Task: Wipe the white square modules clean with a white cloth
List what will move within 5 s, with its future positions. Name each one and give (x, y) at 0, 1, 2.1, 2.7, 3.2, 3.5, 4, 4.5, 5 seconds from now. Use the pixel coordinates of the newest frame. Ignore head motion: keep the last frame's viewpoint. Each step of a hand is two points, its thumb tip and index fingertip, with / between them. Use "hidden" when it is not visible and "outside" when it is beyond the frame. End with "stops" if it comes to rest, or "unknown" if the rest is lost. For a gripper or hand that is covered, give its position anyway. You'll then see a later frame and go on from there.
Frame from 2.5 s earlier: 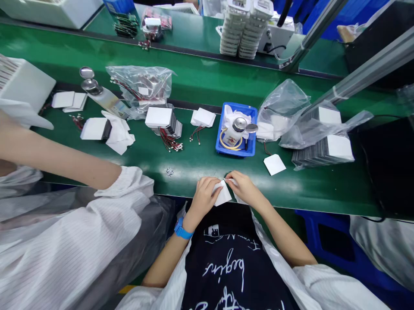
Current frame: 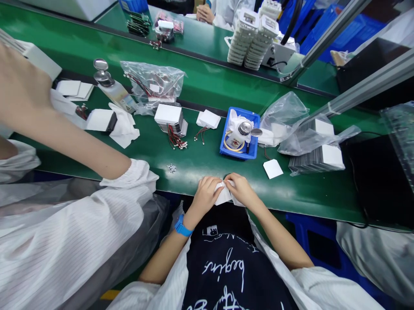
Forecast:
white cloth: (237, 201) (267, 142) (265, 142) (267, 142) (274, 159) (277, 180) (232, 179) (251, 181) (252, 182)
right hand: (226, 181)/(225, 183) (247, 125)/(246, 127) (248, 127)/(246, 130) (250, 126)/(248, 129) (286, 133)/(282, 140) (287, 150)/(282, 158) (231, 175)/(231, 178) (228, 179)/(226, 182) (227, 180)/(226, 183)

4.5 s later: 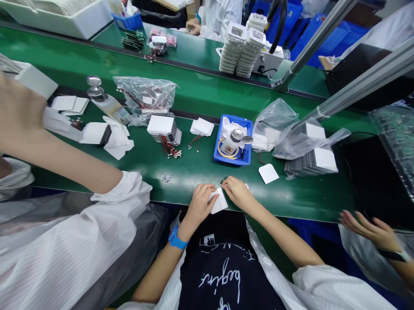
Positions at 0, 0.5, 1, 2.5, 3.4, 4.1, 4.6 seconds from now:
white square module: (218, 201) (218, 200) (218, 200) (220, 199) (241, 208) stops
white cloth: (246, 187) (247, 188) (236, 192) (258, 195) (247, 191) stops
left hand: (217, 195)/(218, 192) (217, 194)/(218, 191) (217, 194)/(217, 192) (217, 192)/(215, 191) (234, 203)/(224, 197) (233, 199)/(222, 194) (234, 196)/(223, 194)
right hand: (223, 186)/(222, 189) (222, 186)/(221, 190) (229, 184)/(227, 187) (237, 186)/(235, 188) (254, 188)/(252, 190) stops

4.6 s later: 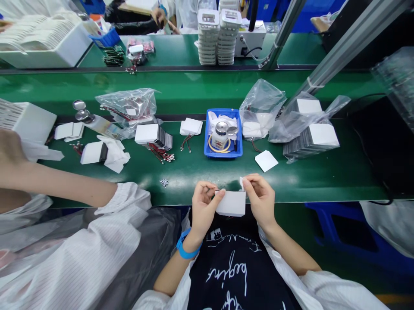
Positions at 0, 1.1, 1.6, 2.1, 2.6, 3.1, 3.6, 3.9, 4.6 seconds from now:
white square module: (230, 203) (197, 124) (195, 123) (193, 123) (191, 125) stops
white cloth: (242, 183) (265, 197) (259, 194) (258, 191) (258, 193) (242, 186) stops
left hand: (223, 190)/(214, 189) (198, 120)/(192, 114) unknown
right hand: (244, 180)/(243, 182) (277, 187)/(274, 186) (271, 183)/(267, 183) (267, 180)/(264, 181) (262, 179)/(258, 181) (252, 166)/(247, 165) (260, 166)/(265, 158) (263, 166)/(264, 158) (265, 163)/(267, 158)

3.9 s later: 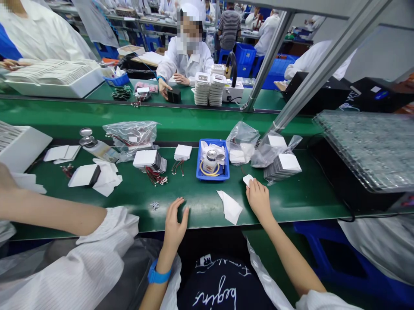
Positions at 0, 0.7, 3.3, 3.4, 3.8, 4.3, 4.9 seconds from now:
white square module: hidden hidden (217, 226) (216, 225) (211, 217) (208, 210) (211, 221)
left hand: (186, 209)/(185, 201) (186, 209)/(184, 201) (85, 224)/(95, 224) (91, 223)/(98, 226) (88, 209)/(107, 216) (197, 211)/(197, 205) (210, 218)/(216, 223)
right hand: (248, 188)/(248, 181) (249, 185)/(250, 180) (210, 213)/(206, 216) (211, 213)/(206, 214) (210, 212)/(203, 213) (206, 229)/(201, 216) (211, 213)/(203, 210)

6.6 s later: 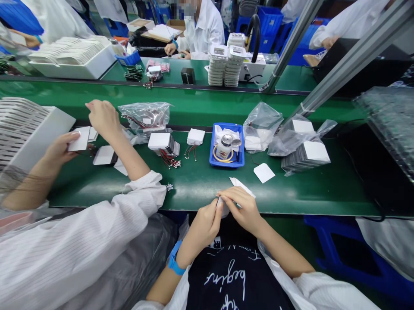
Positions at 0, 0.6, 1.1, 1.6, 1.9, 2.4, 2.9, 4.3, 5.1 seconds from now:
left hand: (222, 204)/(226, 209) (222, 204)/(228, 207) (223, 206)/(230, 208) (223, 206)/(229, 197) (222, 204)/(230, 198) (220, 204)/(227, 205) (221, 204)/(226, 197) (220, 203)/(226, 202) (217, 203)/(225, 204)
right hand: (224, 198)/(217, 196) (225, 198)/(221, 196) (225, 199)/(223, 201) (226, 195)/(224, 201) (226, 195)/(225, 200) (223, 197)/(219, 197) (223, 197)/(219, 195) (232, 184)/(230, 189) (241, 179)/(241, 184)

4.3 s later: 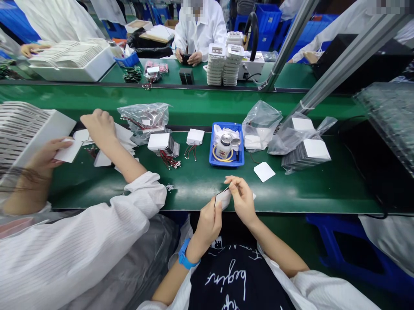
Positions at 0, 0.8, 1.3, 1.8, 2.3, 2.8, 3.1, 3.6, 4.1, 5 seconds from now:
white cloth: (251, 195) (251, 195) (251, 195) (251, 195) (251, 195) (251, 195) (251, 195) (239, 197) (233, 200) (227, 201)
white square module: (223, 200) (223, 204) (188, 214) (178, 231) (179, 231) (182, 231) (187, 228) (215, 204) (219, 199) (219, 200)
left hand: (219, 202)/(226, 201) (217, 202)/(225, 203) (180, 213)/(188, 212) (166, 232)/(177, 227) (169, 231)/(181, 227) (172, 232)/(183, 229) (180, 226)/(190, 221) (213, 200)/(217, 200) (214, 195)/(214, 189) (214, 195)/(214, 191)
right hand: (231, 183)/(229, 188) (240, 178)/(241, 183) (239, 172)/(240, 175) (166, 186)/(168, 188) (171, 194)/(170, 188) (165, 186)/(171, 182) (182, 181)/(181, 183) (234, 180)/(235, 179) (224, 185)/(224, 188) (216, 186)/(217, 190)

